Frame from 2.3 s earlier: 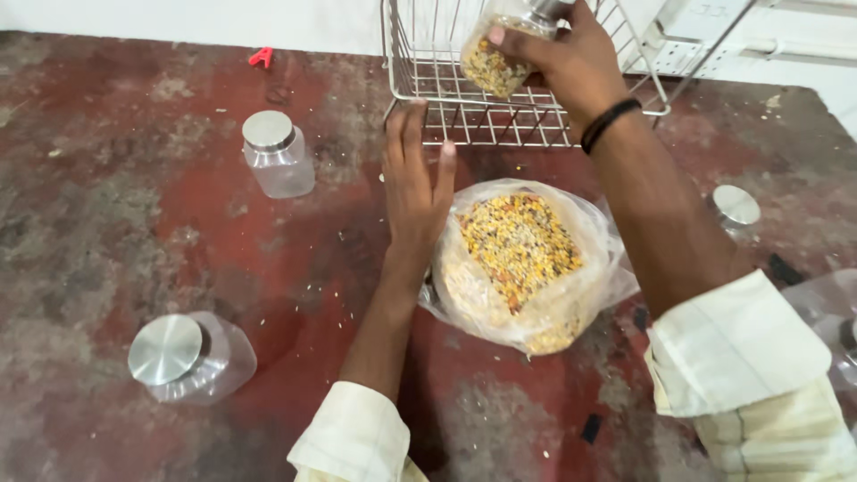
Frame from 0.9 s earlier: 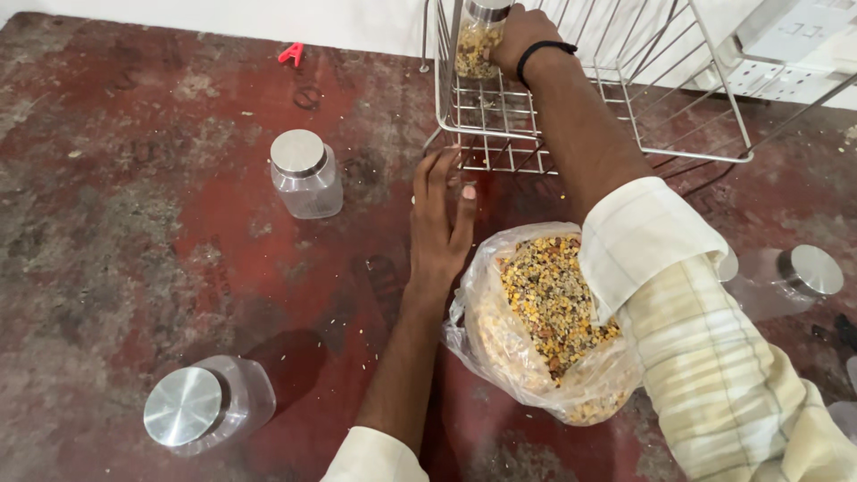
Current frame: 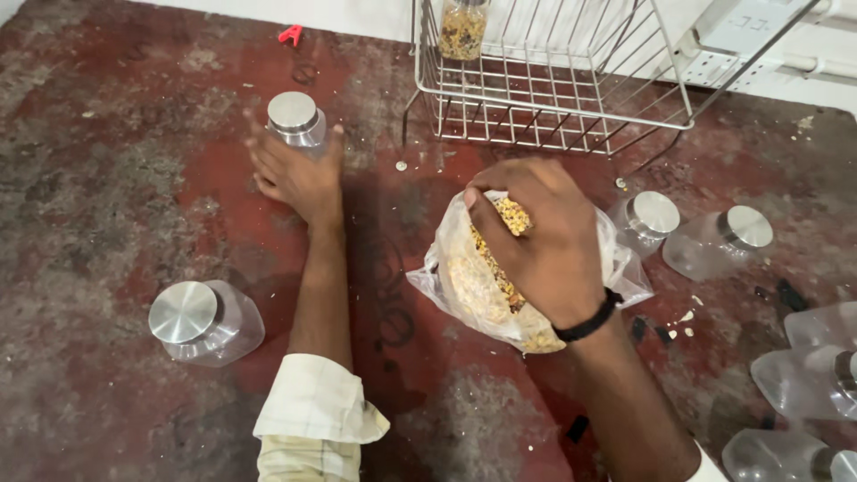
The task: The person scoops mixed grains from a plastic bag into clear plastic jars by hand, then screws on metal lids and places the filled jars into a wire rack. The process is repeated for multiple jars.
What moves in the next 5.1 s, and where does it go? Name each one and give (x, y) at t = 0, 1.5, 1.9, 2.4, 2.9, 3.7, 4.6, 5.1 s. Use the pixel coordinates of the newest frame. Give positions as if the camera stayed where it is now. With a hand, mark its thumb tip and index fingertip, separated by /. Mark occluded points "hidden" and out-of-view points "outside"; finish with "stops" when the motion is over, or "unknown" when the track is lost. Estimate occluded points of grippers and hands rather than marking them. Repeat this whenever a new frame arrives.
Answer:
clear plastic jar: (300, 135) (584, 229) (483, 250) (467, 295) (468, 294) (452, 275) (488, 160) (490, 168)
round metal jar lid: (292, 111) (730, 241) (690, 295) (679, 294) (668, 293) stops
plastic bag of mixed grains: (493, 278) (493, 278) (493, 278) (534, 262) (541, 277) (552, 292) stops
left hand: (337, 129)/(244, 119) (614, 312)/(627, 196) (534, 295)/(472, 214) (510, 352)/(446, 266) (513, 349)/(441, 266) (485, 330)/(416, 251) (502, 220)/(439, 143) (501, 199)/(460, 135)
right hand: (472, 196)/(482, 185) (737, 276)/(780, 239) (675, 304)/(711, 301) (622, 340)/(624, 306) (622, 361)/(625, 356) (514, 241)/(527, 223) (550, 236)/(550, 217) (499, 233)/(501, 223)

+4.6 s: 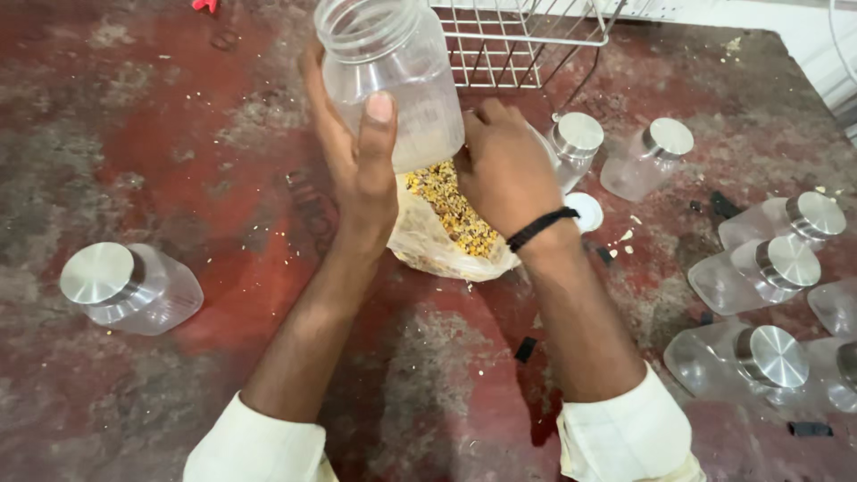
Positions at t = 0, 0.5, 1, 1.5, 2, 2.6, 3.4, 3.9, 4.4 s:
clear plastic jar: (392, 83) (403, 94) (391, 83) (423, 143) (425, 175) (438, 186) stops
left hand: (388, 119)/(329, 58) (398, 111)/(358, 56) (381, 90)/(350, 28) (434, 164)/(388, 95) (442, 210)/(389, 131) (450, 229)/(413, 143) stops
right hand: (463, 156)/(461, 137) (421, 164)/(421, 153) (445, 111)/(449, 136) (493, 56)/(516, 94) (519, 10)/(538, 68) (506, 16)/(517, 81) (484, 25)/(499, 85) (472, 29)/(488, 91) (465, 32)/(480, 93)

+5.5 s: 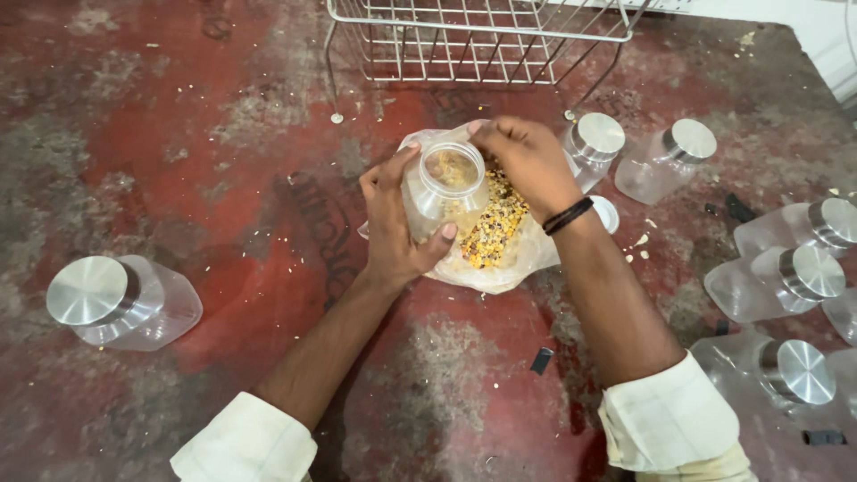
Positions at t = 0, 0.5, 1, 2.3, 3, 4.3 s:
clear plastic jar: (446, 190) (419, 180) (421, 183) (452, 194) stops
left hand: (459, 228)/(411, 151) (430, 204)/(377, 141) (433, 209)/(382, 144) (469, 232)/(425, 156) stops
right hand: (476, 126)/(476, 149) (462, 192)/(461, 158) (457, 189)/(458, 174) (547, 3)/(568, 66) (531, 4)/(539, 60) (480, 41)/(508, 99)

